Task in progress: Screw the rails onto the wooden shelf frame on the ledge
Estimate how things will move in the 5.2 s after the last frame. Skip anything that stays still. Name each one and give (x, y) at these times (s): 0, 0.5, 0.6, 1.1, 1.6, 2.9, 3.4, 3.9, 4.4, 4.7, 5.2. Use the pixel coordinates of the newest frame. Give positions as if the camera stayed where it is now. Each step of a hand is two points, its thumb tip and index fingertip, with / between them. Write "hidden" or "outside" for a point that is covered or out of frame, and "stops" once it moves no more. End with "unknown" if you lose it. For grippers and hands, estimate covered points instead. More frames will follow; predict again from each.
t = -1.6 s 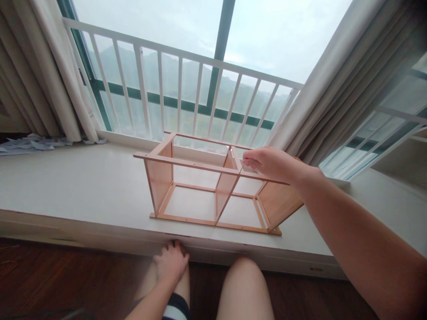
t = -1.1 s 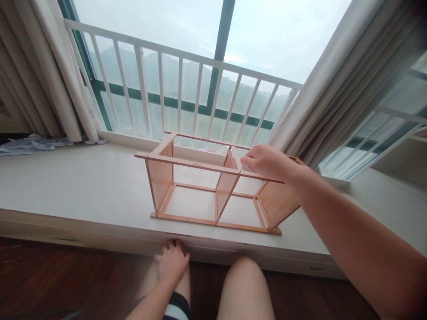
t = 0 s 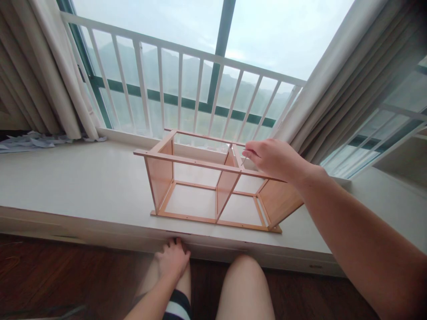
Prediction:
right hand: (245, 152)/(252, 159) (248, 157)/(249, 163) (248, 157)/(248, 163) (248, 159)/(247, 164) (245, 156)/(256, 165) (246, 159)/(253, 164) (251, 160)/(248, 166) (243, 157)/(254, 168) (246, 157)/(256, 165) (243, 160)/(254, 166) (246, 161)/(253, 167)

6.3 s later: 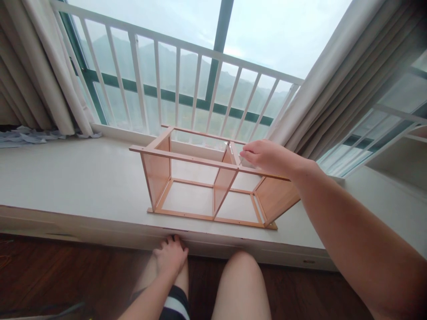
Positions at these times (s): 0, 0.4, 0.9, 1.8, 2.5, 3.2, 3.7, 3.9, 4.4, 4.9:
right hand: (241, 154)/(254, 162) (242, 157)/(253, 164) (244, 159)/(253, 165) (239, 152)/(248, 165) (242, 152)/(247, 158) (243, 156)/(243, 161) (242, 155)/(251, 163) (243, 152)/(253, 163) (242, 152)/(247, 157) (241, 155)/(243, 161)

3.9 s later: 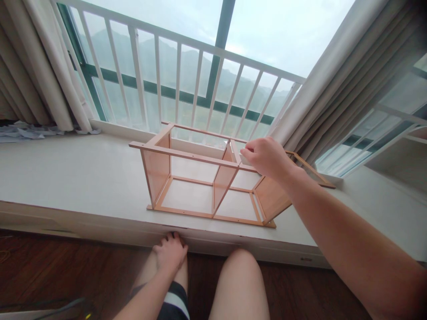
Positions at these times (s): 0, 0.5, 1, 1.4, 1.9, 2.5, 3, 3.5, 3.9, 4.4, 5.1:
right hand: (244, 150)/(254, 161) (242, 149)/(247, 155) (242, 153)/(244, 158) (243, 155)/(242, 159) (242, 151)/(251, 162) (242, 151)/(245, 157) (245, 156)/(243, 161) (242, 156)/(242, 161) (244, 152)/(258, 162) (245, 153)/(251, 158) (245, 156)/(244, 161)

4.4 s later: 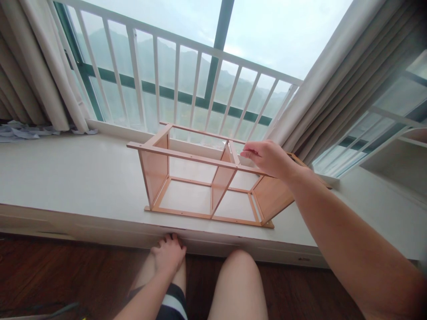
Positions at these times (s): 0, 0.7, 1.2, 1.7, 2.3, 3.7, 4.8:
right hand: (243, 154)/(249, 159) (243, 157)/(242, 162) (242, 157)/(241, 161) (241, 156)/(244, 162) (238, 154)/(247, 163) (240, 156)/(245, 163) (241, 156)/(253, 161)

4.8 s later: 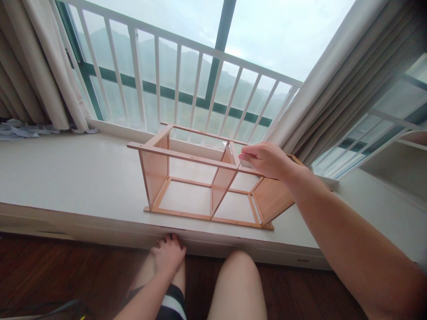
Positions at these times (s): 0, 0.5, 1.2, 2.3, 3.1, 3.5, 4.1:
right hand: (242, 157)/(254, 162) (238, 153)/(250, 166) (247, 161)/(250, 166) (242, 157)/(242, 158) (252, 158)/(241, 160) (244, 157)/(245, 162) (244, 155)/(248, 162)

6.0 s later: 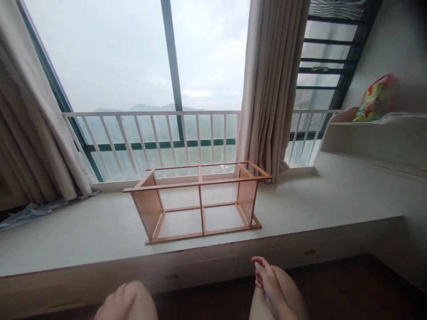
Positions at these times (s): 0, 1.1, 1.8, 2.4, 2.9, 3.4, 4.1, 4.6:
wooden shelf frame: (202, 203) (214, 199) (186, 215) stops
left hand: (128, 297)/(130, 291) (161, 220)/(161, 222) (172, 240)/(167, 253) (160, 301)/(159, 309) outside outside outside unknown
right hand: (255, 260)/(253, 261) (258, 209)/(262, 218) (234, 232)/(238, 233) outside outside outside outside outside

